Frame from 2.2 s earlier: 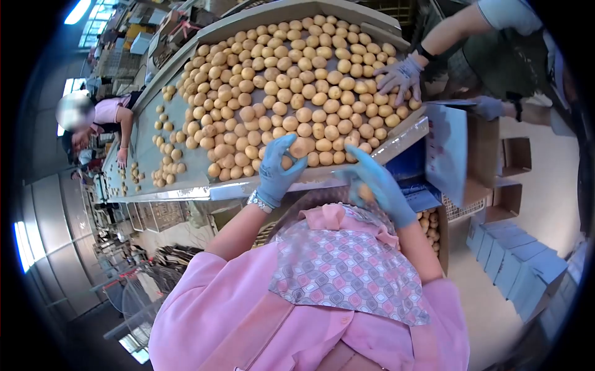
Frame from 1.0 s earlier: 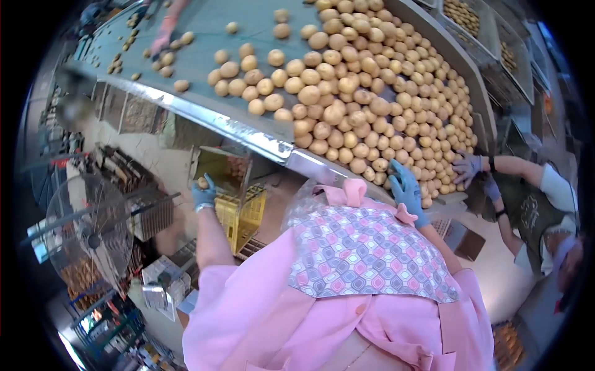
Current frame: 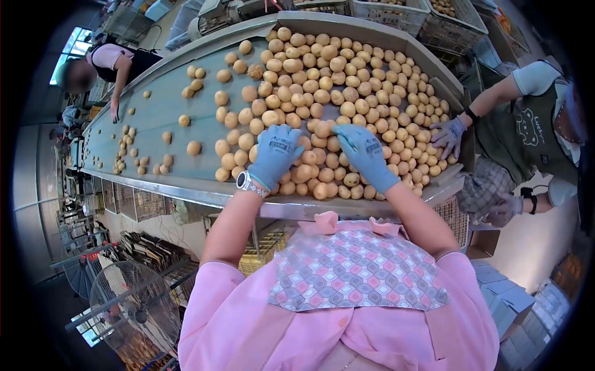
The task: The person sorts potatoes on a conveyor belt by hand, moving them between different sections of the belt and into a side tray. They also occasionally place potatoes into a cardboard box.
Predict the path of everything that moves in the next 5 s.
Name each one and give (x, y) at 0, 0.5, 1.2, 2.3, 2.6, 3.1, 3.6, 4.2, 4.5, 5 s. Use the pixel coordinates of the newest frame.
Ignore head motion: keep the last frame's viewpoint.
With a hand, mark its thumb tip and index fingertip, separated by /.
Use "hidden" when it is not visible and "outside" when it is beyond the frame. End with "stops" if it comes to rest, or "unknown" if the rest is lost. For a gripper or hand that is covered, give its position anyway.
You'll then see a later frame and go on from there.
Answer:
handful of blemished potatoes: hidden hidden hidden (253, 157) (207, 240) hidden hidden hidden hidden hidden
small brown potato: hidden hidden hidden hidden hidden hidden hidden hidden (326, 44) (414, 18)
left hand: (300, 145)/(295, 135) (195, 118)/(196, 117) (267, 65)/(264, 48) (243, 164)/(250, 144) (196, 247)/(200, 230) (201, 200)/(192, 193) (221, 155)/(215, 139) (202, 128)/(196, 109) (264, 106)/(264, 81) (173, 106)/(167, 96)
right hand: (336, 140)/(332, 130) (311, 134)/(312, 128) (289, 86)/(285, 82) (273, 129)/(264, 111) (310, 155)/(303, 144) (285, 160)/(283, 154) (253, 181)/(250, 170) (347, 45)/(344, 44) (321, 55)/(325, 46) (406, 3)/(399, 1)

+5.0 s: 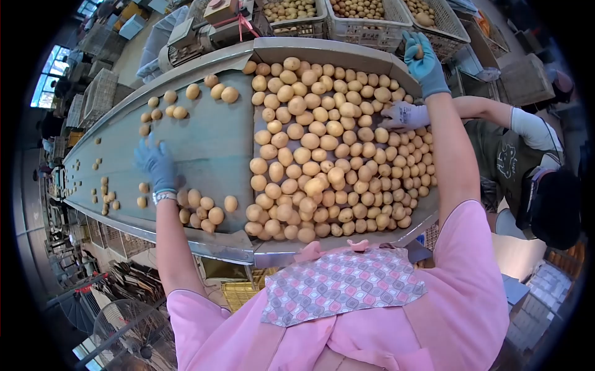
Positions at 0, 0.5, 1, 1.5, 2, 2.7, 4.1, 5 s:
oval tan potato: hidden (337, 168) (401, 68) hidden hidden hidden hidden hidden
small tan potato: hidden hidden hidden (339, 91) (360, 141) (329, 207) hidden hidden
left hand: (165, 146)/(157, 135) (288, 122)/(282, 107) (252, 205)/(254, 183) (262, 207)/(261, 186) (280, 221)/(286, 199) (268, 207)/(256, 186) (205, 275)/(207, 270) (205, 200)/(196, 183)
right hand: (413, 37)/(404, 33) (328, 149)/(315, 146) (394, 52)/(385, 44) (332, 97)/(338, 92) (370, 126)/(353, 117) (335, 197)/(317, 204) (321, 220)/(312, 207) (299, 154)/(293, 143)

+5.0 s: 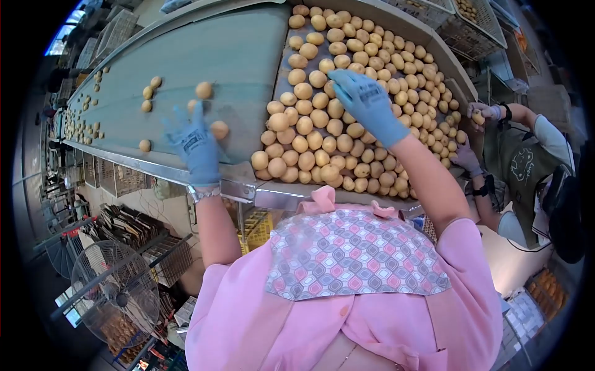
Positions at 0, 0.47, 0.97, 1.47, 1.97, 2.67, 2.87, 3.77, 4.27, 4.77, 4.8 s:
oval tan potato: hidden hidden (340, 137) (337, 133) (362, 106) hidden hidden hidden hidden hidden hidden
blemished brown potato: hidden hidden (281, 110) (289, 104) (289, 108) (287, 114) (280, 120) (197, 226) hidden hidden hidden
left hand: (215, 125)/(209, 104) (284, 137)/(270, 109) (287, 128)/(278, 100) (297, 115)/(291, 96) (279, 143)/(281, 123) (268, 121)/(285, 110) (266, 122)/(290, 114) (194, 232)/(198, 218) (313, 179)/(327, 151) (330, 171)/(348, 172) (326, 167)/(343, 169)
right hand: (333, 90)/(328, 77) (292, 60)/(290, 55) (329, 141)/(321, 141) (326, 117)/(316, 104) (356, 86)/(341, 82) (350, 98)/(342, 94) (353, 100)/(346, 93) (367, 140)/(370, 113) (358, 168)/(358, 148) (364, 176)/(356, 165) (365, 174)/(356, 164)

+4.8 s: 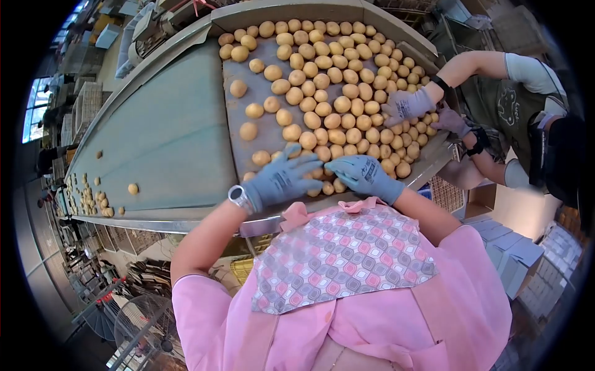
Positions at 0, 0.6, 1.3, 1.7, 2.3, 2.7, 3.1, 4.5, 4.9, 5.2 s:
brownish potato: hidden hidden (302, 29) (285, 41) hidden hidden hidden hidden hidden hidden
left hand: (300, 181)/(316, 178) (251, 173)/(245, 159) (236, 168)/(232, 155) (237, 167)/(213, 149) (213, 180)/(199, 170) (214, 182)/(201, 171) (214, 180)/(202, 169) (148, 256)/(146, 258) (130, 220)/(117, 205) (128, 210)/(116, 196)
right hand: (341, 175)/(330, 168) (342, 98)/(330, 85) (300, 30)/(300, 22) (276, 58)/(285, 42) (277, 168)/(260, 160) (294, 129)/(285, 119) (312, 90)/(310, 87) (285, 201)/(270, 192) (257, 223)/(247, 222) (198, 45)/(183, 33)

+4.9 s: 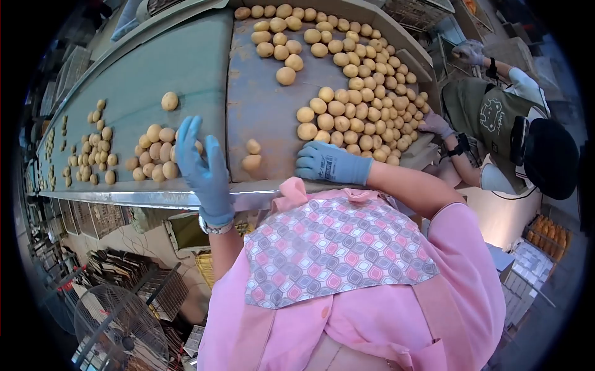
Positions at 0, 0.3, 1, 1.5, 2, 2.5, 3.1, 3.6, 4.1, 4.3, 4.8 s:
left hand: (206, 141)/(193, 123) (200, 133)/(190, 116) (174, 134)/(155, 119) (145, 138)/(141, 121) (123, 145)/(120, 128) (109, 152)/(107, 136) (91, 160)/(90, 145) (77, 165)/(74, 150) (77, 168)/(80, 157) (69, 169)/(68, 156) (59, 176)/(57, 164)
right hand: (314, 174)/(304, 173) (342, 30)/(338, 17) (261, 102)/(253, 81) (212, 116)/(205, 91) (312, 135)/(309, 125) (279, 62)/(278, 54) (226, 118)/(220, 117) (191, 102)/(191, 104) (146, 173)/(131, 169) (131, 146)/(116, 129) (159, 67)/(163, 58)

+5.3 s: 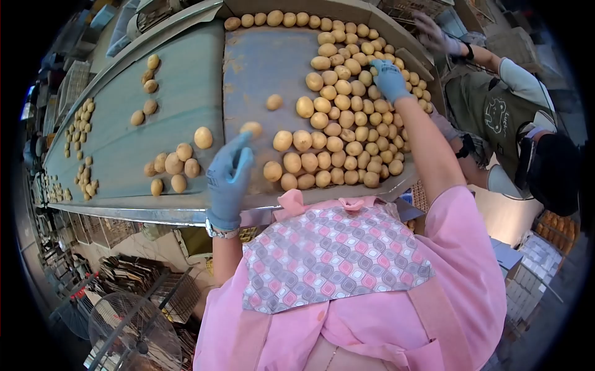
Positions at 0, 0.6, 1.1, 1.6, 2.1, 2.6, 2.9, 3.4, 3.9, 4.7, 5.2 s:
small yellow potato: hidden (319, 90) (355, 9) hidden hidden hidden hidden hidden hidden hidden hidden
handful of tan potatoes: hidden hidden hidden hidden hidden (122, 189) (125, 165) (119, 186) (136, 267) hidden hidden
large yellow potato: hidden hidden hidden hidden hidden hidden hidden hidden hidden (106, 191) (121, 182)
left hand: (246, 153)/(245, 137) (216, 157)/(217, 143) (234, 196)/(240, 175) (202, 170)/(193, 147) (159, 175)/(162, 164) (126, 179)/(129, 170) (119, 168)/(128, 145) (102, 187)/(114, 168) (131, 277)/(128, 263) (65, 209)/(53, 211) (62, 201)/(59, 189)
right hand: (366, 72)/(363, 62) (327, 90)/(321, 83) (348, 28)/(345, 21) (313, 59)/(322, 52) (286, 134)/(284, 128) (253, 51)/(261, 30) (215, 101)/(217, 85) (121, 196)/(106, 171) (162, 160)/(152, 138) (105, 198)/(103, 177) (116, 171)/(118, 162)

